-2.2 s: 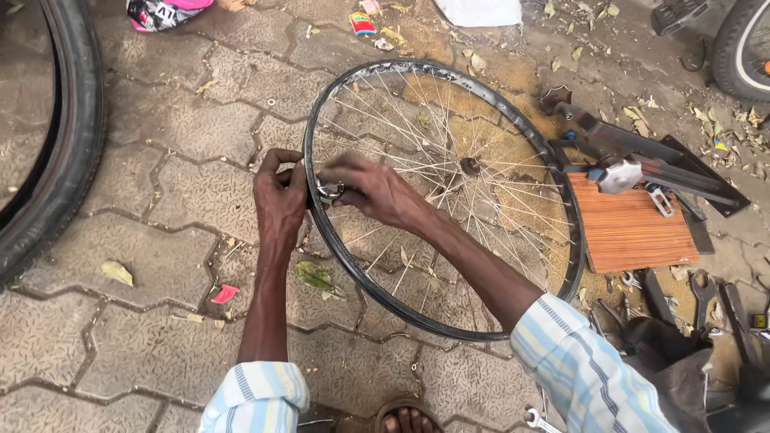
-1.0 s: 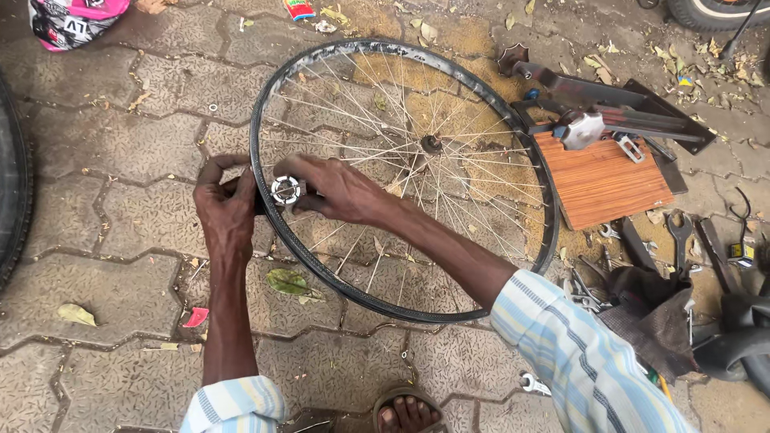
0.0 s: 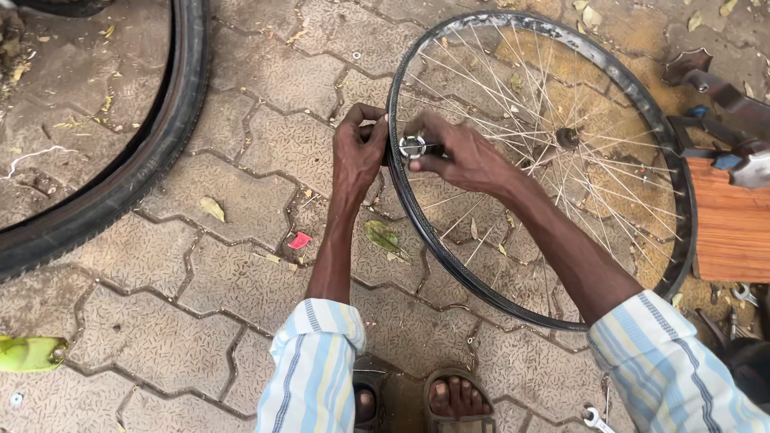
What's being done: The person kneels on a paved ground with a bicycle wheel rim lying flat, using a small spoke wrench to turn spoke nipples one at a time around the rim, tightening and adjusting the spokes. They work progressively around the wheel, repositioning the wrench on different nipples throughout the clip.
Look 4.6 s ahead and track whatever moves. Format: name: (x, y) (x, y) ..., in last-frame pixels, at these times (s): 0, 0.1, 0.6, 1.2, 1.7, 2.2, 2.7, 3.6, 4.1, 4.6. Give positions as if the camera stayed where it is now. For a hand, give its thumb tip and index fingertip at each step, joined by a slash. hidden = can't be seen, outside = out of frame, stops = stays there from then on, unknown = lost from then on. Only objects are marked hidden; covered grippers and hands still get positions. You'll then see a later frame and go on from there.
black spoked bicycle wheel: (545, 166) (544, 166) (540, 164) (537, 162) (534, 163) (533, 163) (532, 165) stops
left hand: (383, 120)/(384, 117) (382, 120)/(384, 114) (383, 116)/(383, 112) (381, 121)/(382, 112) (374, 109)/(373, 114) (387, 169)/(379, 158) (386, 157)/(387, 145) stops
right hand: (413, 154)/(412, 141) (415, 138)/(413, 145) (416, 154)/(412, 140) (407, 155)/(407, 128) (414, 160)/(407, 130) (408, 167)/(392, 133) (403, 133)/(415, 139) (405, 141)/(403, 136) (404, 159)/(402, 127) (413, 153)/(409, 131)

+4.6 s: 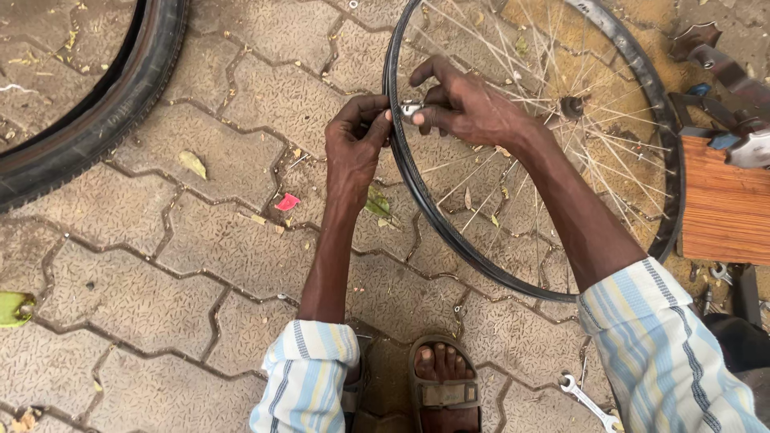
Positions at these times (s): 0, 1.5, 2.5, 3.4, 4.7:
round silver spoke wrench: (411, 111) (416, 108) (415, 115) (419, 133) (416, 130)
left hand: (390, 115)/(389, 101) (393, 115)/(394, 103) (394, 114)/(392, 110) (387, 99)/(387, 100) (384, 97)/(382, 95)
right hand: (421, 113)/(418, 90) (418, 91)/(418, 96) (418, 107)/(424, 105) (422, 150)/(410, 114) (405, 112)/(410, 132)

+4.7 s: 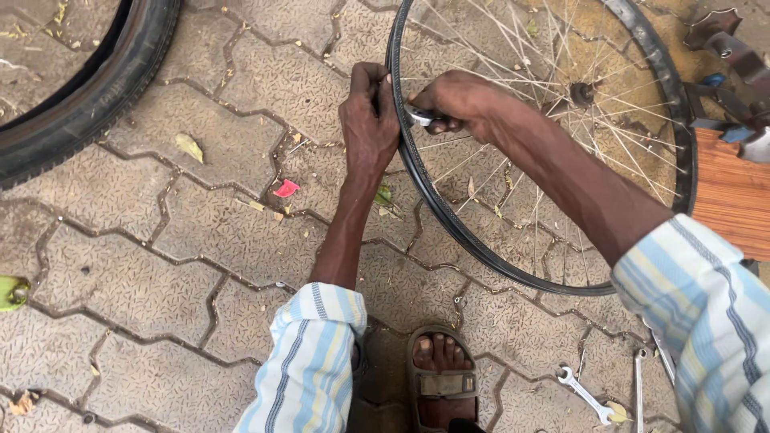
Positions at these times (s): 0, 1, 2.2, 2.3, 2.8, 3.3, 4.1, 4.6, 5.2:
black spoked bicycle wheel: (546, 123) (550, 119) (556, 124) stops
left hand: (386, 79)/(383, 77) (391, 80)/(392, 74) (399, 74)/(399, 75) (398, 76)/(399, 73) (402, 72)/(401, 70) (399, 75)/(398, 70) (392, 114)/(399, 125) (402, 113)/(404, 123) (406, 102)/(399, 105)
right hand: (407, 96)/(412, 118) (412, 106)/(410, 111) (430, 132)/(421, 100) (428, 124)/(420, 99) (439, 129)/(427, 87) (420, 85)/(427, 117) (432, 130)/(422, 96) (424, 79)/(421, 106) (431, 90)/(426, 94)

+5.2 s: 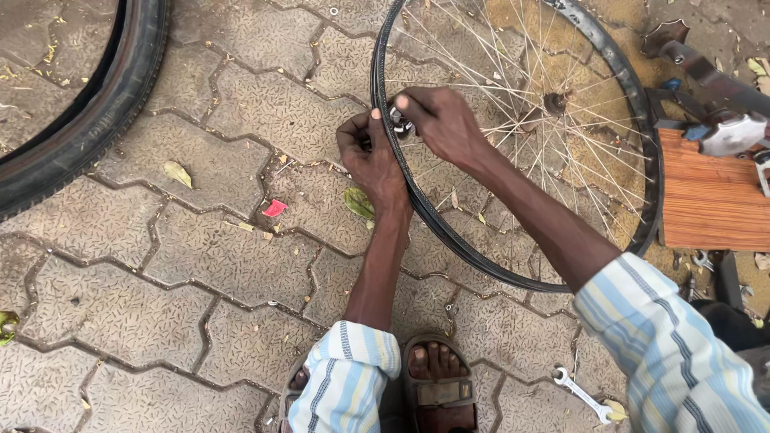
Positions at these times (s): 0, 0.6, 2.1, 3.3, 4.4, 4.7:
left hand: (378, 114)/(373, 117) (374, 112)/(384, 117) (376, 105)/(391, 120) (376, 108)/(376, 115) (383, 116)/(380, 107) (382, 115)/(380, 107)
right hand: (402, 102)/(398, 106) (399, 107)/(399, 116) (406, 123)/(401, 103) (409, 97)/(411, 97) (405, 103)/(405, 101) (406, 96)/(405, 98)

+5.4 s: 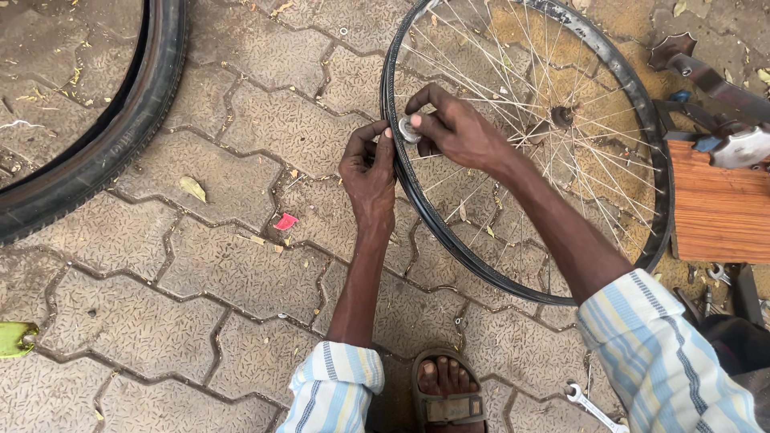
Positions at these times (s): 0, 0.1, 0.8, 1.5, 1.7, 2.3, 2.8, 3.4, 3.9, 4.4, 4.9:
round silver spoke wrench: (409, 129) (410, 131) (409, 131) (436, 145) (426, 161) (416, 154) (414, 151) stops
left hand: (389, 134)/(389, 126) (389, 133)/(388, 127) (388, 132)/(386, 125) (388, 134)/(388, 129) (388, 134)/(389, 130) (387, 131)/(387, 127) (381, 128)/(381, 123) (383, 119)/(381, 115) (384, 119)/(381, 113) (346, 113)/(353, 125) (388, 150)/(390, 143)
right hand: (413, 127)/(413, 119) (412, 119)/(417, 126) (410, 140)/(406, 114) (433, 154)/(424, 128) (438, 169)/(422, 150) (422, 170)/(416, 149) (415, 176)/(403, 146) (412, 131)/(409, 130) (412, 131)/(413, 144) (426, 142)/(412, 141) (411, 145)/(403, 136)

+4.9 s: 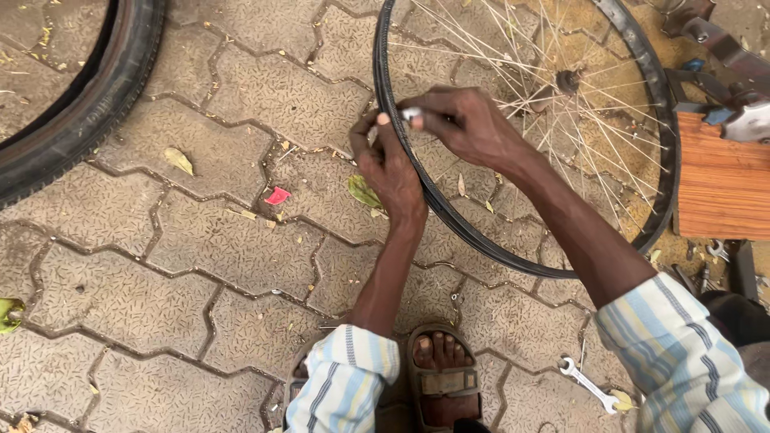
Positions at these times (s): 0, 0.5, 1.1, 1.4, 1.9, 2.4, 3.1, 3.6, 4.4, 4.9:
round silver spoke wrench: (411, 115) (415, 118) (402, 93) (404, 96) (407, 91) (408, 94) stops
left hand: (383, 119)/(386, 111) (391, 129)/(389, 116) (378, 101)/(377, 90) (379, 99)/(377, 89) (383, 99)/(380, 92) stops
right hand: (408, 113)/(399, 102) (417, 101)/(413, 106) (404, 69)/(405, 77) (408, 98)/(404, 75) (407, 83)/(405, 68) (417, 75)/(413, 75) (410, 106)/(409, 81) (411, 89)/(407, 72) (410, 90)/(409, 71) (417, 84)/(414, 80)

